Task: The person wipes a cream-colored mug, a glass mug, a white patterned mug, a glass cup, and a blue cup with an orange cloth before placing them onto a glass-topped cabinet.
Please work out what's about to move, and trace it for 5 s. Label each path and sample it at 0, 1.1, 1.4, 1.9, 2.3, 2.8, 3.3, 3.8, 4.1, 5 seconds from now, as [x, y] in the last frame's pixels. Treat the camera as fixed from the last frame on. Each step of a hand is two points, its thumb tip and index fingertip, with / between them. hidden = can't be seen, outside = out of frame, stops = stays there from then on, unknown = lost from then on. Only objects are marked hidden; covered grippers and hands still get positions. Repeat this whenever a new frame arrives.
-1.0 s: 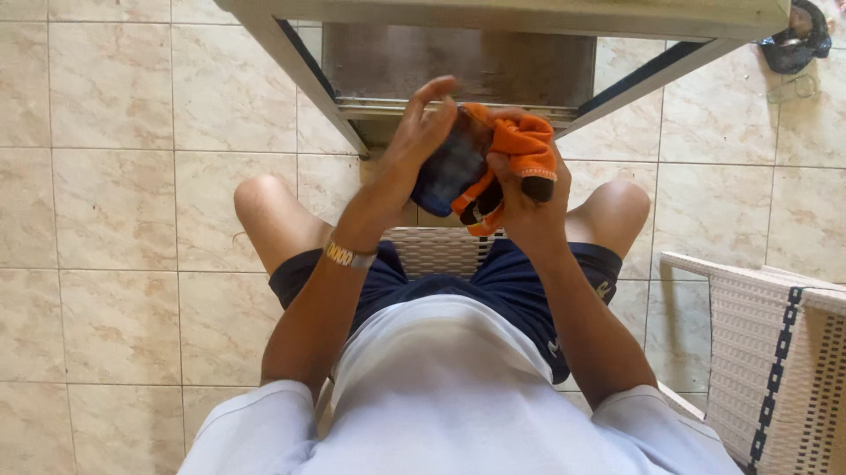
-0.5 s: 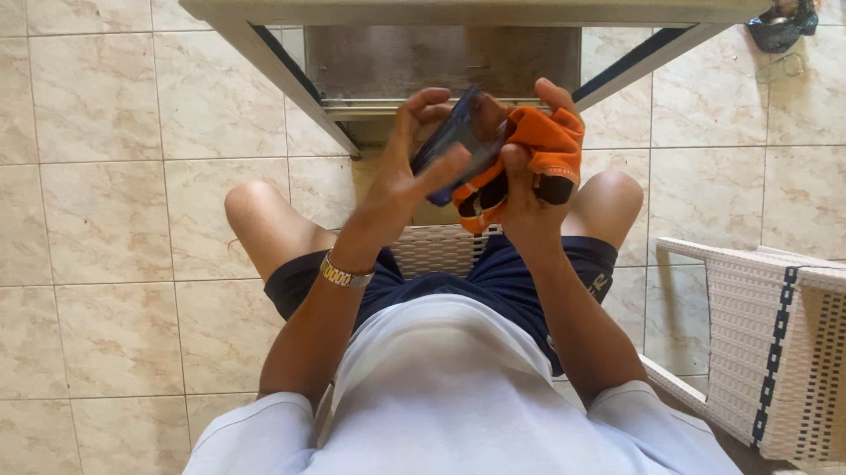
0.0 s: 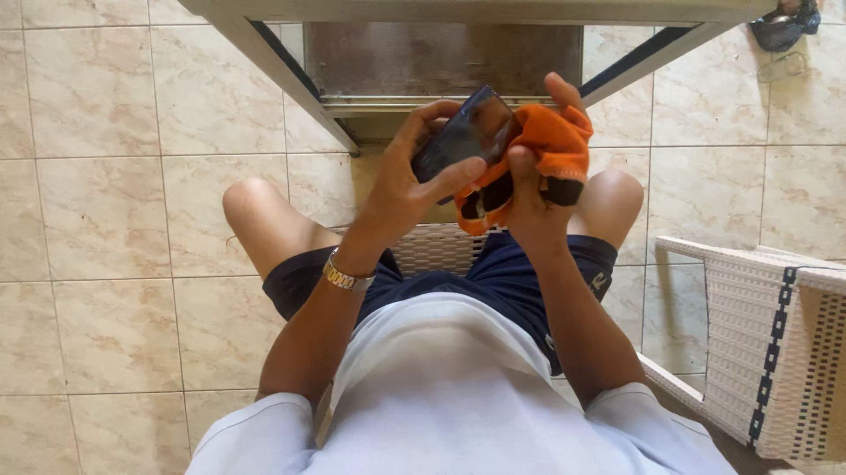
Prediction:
blue translucent cup: [464, 140] [460, 142] [464, 143] [465, 140] [480, 150] [487, 147] [464, 111] [462, 171] [432, 143] [475, 146]
orange cloth with black patches: [538, 156] [515, 182] [516, 184] [523, 180] [535, 180] [550, 146] [518, 157] [531, 140] [490, 114] [533, 129]
left hand: [466, 161]/[459, 113] [432, 159]/[450, 98] [426, 132]/[458, 108] [452, 169]/[462, 108] [476, 182]/[483, 129] [456, 156]/[476, 133] [460, 146]/[445, 94] [469, 188]/[449, 155] [458, 137]/[446, 134] [471, 181]/[465, 109]
right hand: [513, 153]/[540, 104] [467, 199]/[531, 156] [482, 188]/[521, 158] [479, 181]/[532, 154] [494, 177]/[541, 149] [538, 152]/[522, 146] [517, 166]/[505, 145] [541, 122]/[513, 107] [483, 192]/[480, 138] [564, 128]/[545, 88]

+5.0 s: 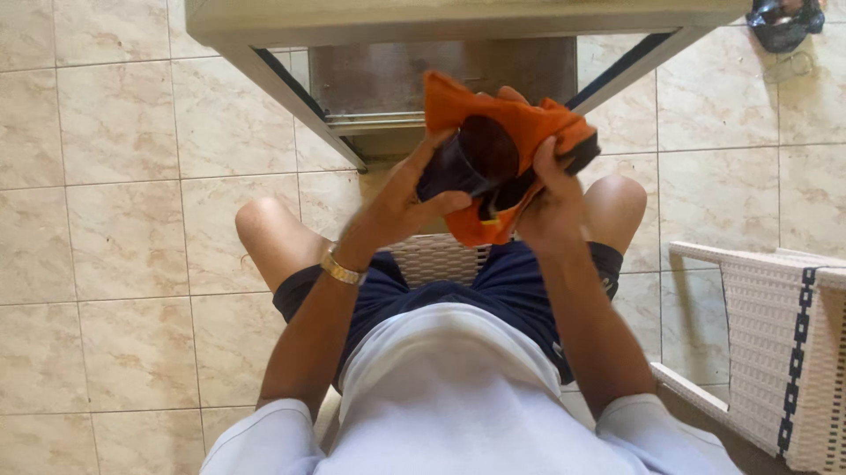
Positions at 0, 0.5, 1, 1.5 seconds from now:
blue translucent cup: [468, 161] [423, 169] [449, 136] [468, 150]
orange cloth with black patches: [522, 142] [461, 134] [527, 147] [516, 170]
left hand: [465, 194]/[457, 127] [444, 162]/[444, 140] [465, 180]/[434, 112] [481, 197]/[457, 117]
right hand: [550, 140]/[532, 104] [456, 195]/[453, 154] [531, 164]/[550, 118] [529, 162]/[522, 141]

